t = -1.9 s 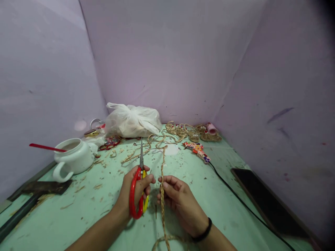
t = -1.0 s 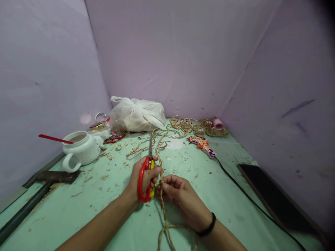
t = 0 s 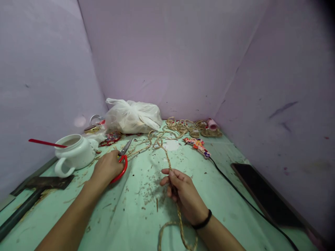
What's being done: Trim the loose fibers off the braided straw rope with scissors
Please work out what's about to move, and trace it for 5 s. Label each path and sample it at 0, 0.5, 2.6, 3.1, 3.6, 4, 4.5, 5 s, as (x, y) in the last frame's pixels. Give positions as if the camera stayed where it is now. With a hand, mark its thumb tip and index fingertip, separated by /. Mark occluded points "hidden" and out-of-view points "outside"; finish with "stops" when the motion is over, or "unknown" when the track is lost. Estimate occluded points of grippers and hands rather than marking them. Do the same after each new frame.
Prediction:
braided straw rope: (170, 171) (163, 174) (155, 132) (165, 132) (169, 169) (173, 176) (161, 172) (164, 176)
left hand: (122, 161)/(121, 156) (160, 162)/(159, 170) unknown
right hand: (168, 169)/(163, 172) (160, 175)/(155, 181) (145, 73)/(142, 72) (156, 93)/(155, 95) (169, 175)/(165, 171) (173, 185)/(170, 183) (166, 172)/(162, 172) (166, 169)/(164, 167)

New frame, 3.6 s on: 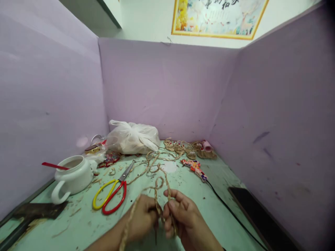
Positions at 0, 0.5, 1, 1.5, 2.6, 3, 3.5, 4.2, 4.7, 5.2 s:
scissors with red and yellow handles: (117, 185) (117, 185) (117, 185) (117, 185) (117, 185) (117, 185) (117, 185) (119, 184) (120, 180) (142, 203)
braided straw rope: (169, 194) (172, 201) (160, 197) (163, 202) (165, 159) hidden hidden (168, 183) (170, 186) (175, 182)
left hand: (167, 201)/(168, 210) (156, 207)/(157, 207) (168, 203)/(162, 213) (168, 208)/(164, 213) unknown
right hand: (168, 200)/(165, 196) (172, 211)/(169, 209) (165, 197)/(161, 197) (165, 194)/(163, 191) (158, 171)/(160, 177) unknown

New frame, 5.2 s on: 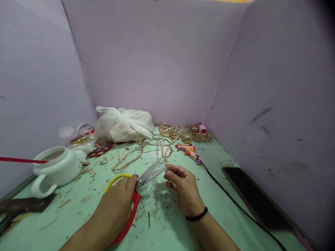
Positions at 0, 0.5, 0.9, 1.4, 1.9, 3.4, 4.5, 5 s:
scissors with red and yellow handles: (135, 190) (135, 189) (135, 188) (136, 192) (132, 186) (134, 186) (145, 171) (147, 179)
braided straw rope: (167, 168) (170, 166) (167, 168) (168, 167) (167, 167) (159, 174) (153, 172) (155, 181)
left hand: (129, 193)/(138, 181) (127, 194)/(137, 177) (125, 194)/(136, 177) (129, 195)/(139, 181) (131, 190)/(140, 178) (128, 189)/(136, 174) (158, 176)/(152, 166) (158, 182)/(151, 163)
right hand: (164, 172)/(167, 168) (168, 169)/(171, 165) (164, 172)/(167, 167) (165, 172)/(167, 167) (164, 173)/(164, 162) (156, 186)/(152, 167) (152, 186)/(153, 166) (155, 181)/(154, 177)

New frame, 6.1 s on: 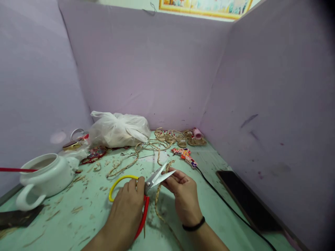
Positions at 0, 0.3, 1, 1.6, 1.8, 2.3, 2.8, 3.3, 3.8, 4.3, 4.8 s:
scissors with red and yellow handles: (144, 191) (145, 190) (141, 186) (141, 183) (141, 183) (142, 187) (138, 193) (146, 201) (139, 188) stops
braided straw rope: (161, 183) (162, 182) (166, 176) (165, 182) (166, 184) (166, 182) (151, 187) (156, 188) (163, 182) stops
left hand: (134, 195)/(143, 184) (134, 197)/(144, 187) (137, 190)/(146, 180) (134, 184)/(141, 172) (134, 184)/(141, 173) (137, 188)/(143, 182) (155, 199)/(149, 190) (161, 215)/(155, 203) (139, 193)/(145, 185) (135, 190)/(143, 183) (135, 189)/(142, 183)
right hand: (164, 175)/(166, 170) (163, 175)/(165, 170) (165, 175)/(168, 170) (163, 181)/(161, 176) (164, 182)/(160, 177) (164, 180)/(162, 172) (151, 188)/(152, 179) (154, 184)/(156, 173) (160, 178)/(159, 172) (161, 177)/(162, 174) (161, 177)/(161, 171)

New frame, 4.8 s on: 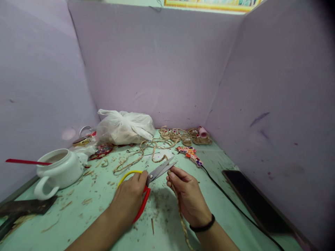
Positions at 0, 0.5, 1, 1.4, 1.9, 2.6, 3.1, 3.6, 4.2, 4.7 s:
scissors with red and yellow handles: (146, 183) (146, 183) (140, 176) (144, 180) (145, 181) (136, 178) (146, 190) (145, 188) (150, 195) (146, 185)
braided straw rope: (171, 180) (171, 180) (169, 173) (169, 175) (169, 173) (154, 185) (158, 185) (159, 184) (159, 187) (167, 181)
left hand: (141, 185)/(148, 179) (140, 183)/(146, 179) (136, 179)/(144, 172) (138, 181)/(146, 170) (139, 184)/(146, 175) (150, 178)/(146, 171) (158, 199)/(153, 187) (158, 198)/(152, 186) (159, 204)/(158, 195) (148, 189)/(152, 185)
right hand: (167, 173)/(167, 168) (168, 173)/(168, 169) (167, 173)/(168, 162) (166, 175)/(165, 165) (168, 175)/(169, 164) (152, 191)/(155, 184) (159, 180)/(156, 177) (157, 187)/(161, 175) (159, 180)/(158, 173) (166, 174)/(166, 168)

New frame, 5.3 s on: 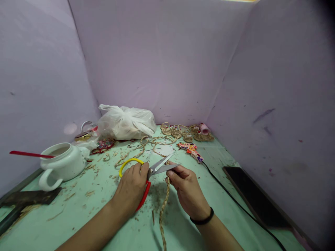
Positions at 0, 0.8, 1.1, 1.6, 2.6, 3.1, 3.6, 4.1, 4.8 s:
scissors with red and yellow handles: (147, 176) (144, 172) (142, 174) (141, 177) (151, 186) (148, 177) (146, 176) (145, 176) (147, 182)
braided straw rope: (168, 178) (170, 174) (167, 173) (154, 181) (162, 181) (172, 175) (171, 178) (171, 179) (160, 178)
left hand: (143, 175)/(148, 168) (143, 175)/(149, 169) (146, 175)/(148, 168) (156, 182)/(150, 175) (161, 194)/(158, 187) (142, 178)/(150, 168) (141, 177)/(147, 169) (140, 177)/(147, 171) (161, 191)/(156, 182)
right hand: (166, 172)/(164, 169) (168, 170)/(166, 160) (165, 175)/(164, 155) (151, 186)/(151, 170) (161, 173)/(163, 177) (171, 166)/(171, 163) (168, 170)/(166, 168) (169, 167)/(169, 166) (159, 178)/(161, 174)

